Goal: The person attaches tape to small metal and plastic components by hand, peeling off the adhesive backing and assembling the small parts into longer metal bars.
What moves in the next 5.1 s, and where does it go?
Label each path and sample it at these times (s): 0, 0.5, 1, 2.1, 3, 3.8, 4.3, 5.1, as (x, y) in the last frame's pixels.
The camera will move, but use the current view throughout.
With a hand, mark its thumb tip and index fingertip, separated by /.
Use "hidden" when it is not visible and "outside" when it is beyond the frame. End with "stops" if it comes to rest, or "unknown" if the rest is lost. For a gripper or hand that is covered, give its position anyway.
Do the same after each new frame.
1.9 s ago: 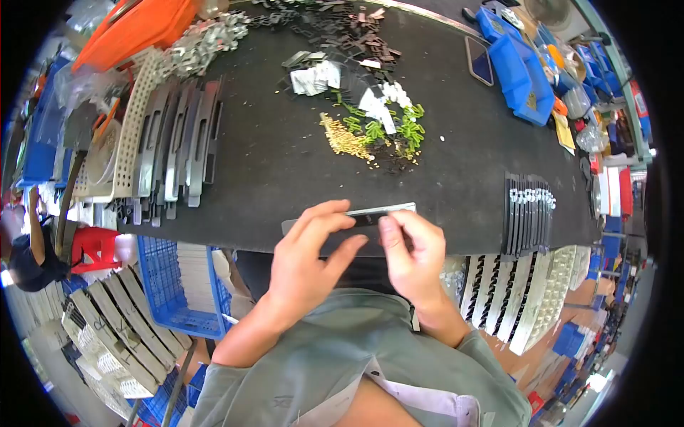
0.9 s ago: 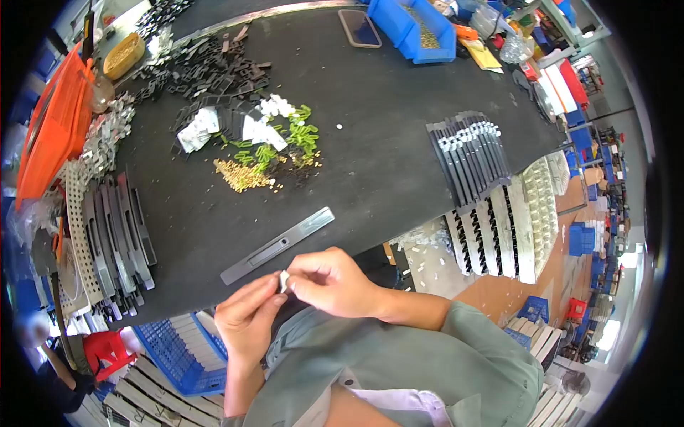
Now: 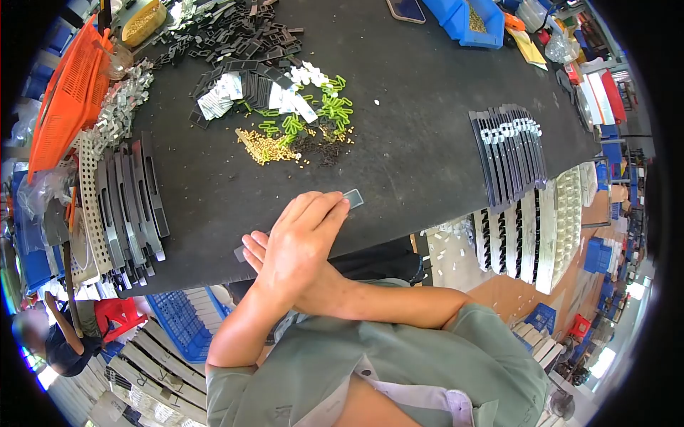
long dark slotted metal bar: (300, 225) (299, 227) (300, 228) (307, 224) (327, 245) (340, 241) (432, 197) (478, 160)
left hand: (307, 216)/(301, 194) (341, 226)/(344, 196) (309, 219)/(297, 197) (294, 244)/(288, 222) (301, 267)/(293, 250) (324, 264)/(311, 246) (355, 276)/(349, 242) (167, 149)/(164, 135)
right hand: (267, 281)/(248, 246) (268, 284)/(248, 247) (270, 281)/(251, 246) (347, 208)/(321, 194) (363, 217)/(338, 198) (359, 208)/(343, 177) (427, 193)/(418, 181) (414, 184)/(425, 145)

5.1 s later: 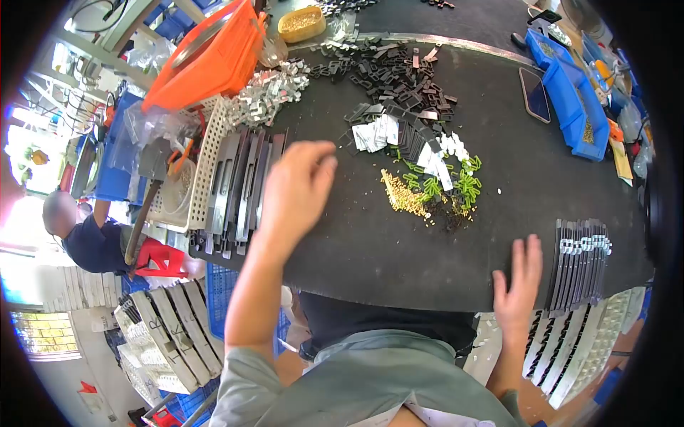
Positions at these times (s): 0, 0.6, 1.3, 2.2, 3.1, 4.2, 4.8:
left hand: (330, 163)/(328, 149) (308, 87)/(303, 91) (410, 276)/(416, 259) (386, 156)/(381, 153) (426, 278)/(432, 269) (375, 233)/(374, 225) (348, 241)/(352, 233)
right hand: (503, 271)/(524, 241) (491, 280)/(515, 237) (427, 275)/(426, 259) (435, 273)/(436, 262) (453, 271)/(433, 255) (428, 265)/(427, 252) (430, 265)/(426, 253)

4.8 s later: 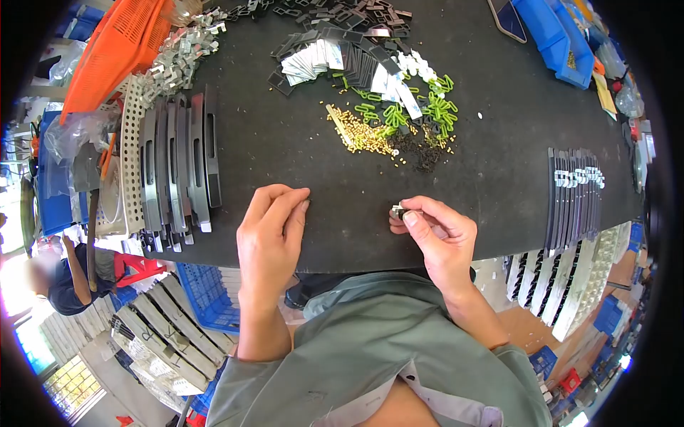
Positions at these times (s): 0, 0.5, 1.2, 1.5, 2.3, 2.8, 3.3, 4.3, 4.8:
small silver metal latch piece: (399, 212) (392, 218) (390, 224) (415, 251) (423, 244) (418, 243) (421, 250) (419, 251) (444, 199)
small black plastic clip: (403, 215) (397, 220) (396, 225) (417, 252) (421, 244) (420, 244) (423, 251) (418, 252) (449, 201)
left hand: (299, 205)/(302, 193) (318, 184)/(311, 192) (322, 190)/(312, 192) (323, 210)/(316, 206) (399, 260)/(407, 241) (389, 250)/(394, 242) (386, 251)/(393, 244) (398, 250)/(404, 244) (395, 170)/(396, 162)
right hand: (409, 218)/(402, 203) (400, 221)/(394, 208) (405, 228)/(397, 217) (416, 257)/(411, 240) (423, 249)/(414, 234) (425, 248)/(415, 233) (424, 257)/(417, 240) (413, 261)/(413, 243) (452, 207)/(449, 190)

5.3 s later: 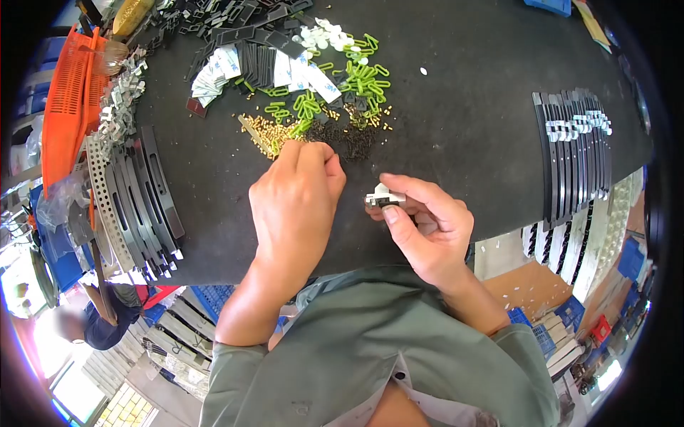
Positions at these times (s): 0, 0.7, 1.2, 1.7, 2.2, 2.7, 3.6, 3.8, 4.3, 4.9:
small silver metal latch piece: (384, 196) (371, 212) (342, 201) (343, 205) (349, 214) (346, 217) (413, 187) (391, 196) (369, 199) (372, 202)
small black plastic clip: (386, 203) (364, 203) (347, 203) (350, 208) (352, 213) (348, 215) (419, 188) (398, 195) (373, 197) (371, 201)
short grey metal strip with hole: hidden hidden hidden hidden hidden hidden (304, 252) (317, 241) (311, 220) (341, 217)
left hand: (330, 162)/(324, 157) (355, 228)/(348, 218) (341, 210)/(332, 214) (324, 216)/(326, 195) (164, 73)/(161, 55) (157, 3)/(149, 13) (301, 274)/(279, 247) (295, 255)/(286, 242) (332, 235)/(317, 208) (348, 227)/(341, 200)
right hand: (387, 211)/(385, 177) (375, 228)/(369, 205) (368, 206)/(347, 192) (345, 212)/(341, 181) (350, 216)/(345, 207) (352, 221)/(340, 208) (415, 193)/(413, 178) (396, 201)/(394, 183) (372, 202)/(364, 187) (369, 207)/(363, 190)

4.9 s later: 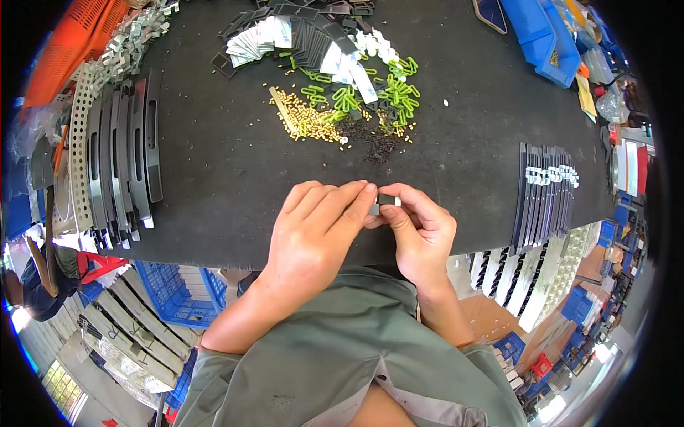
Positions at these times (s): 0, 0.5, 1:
left hand: (363, 220)/(369, 190) (359, 219)/(360, 201) (362, 221)/(364, 201)

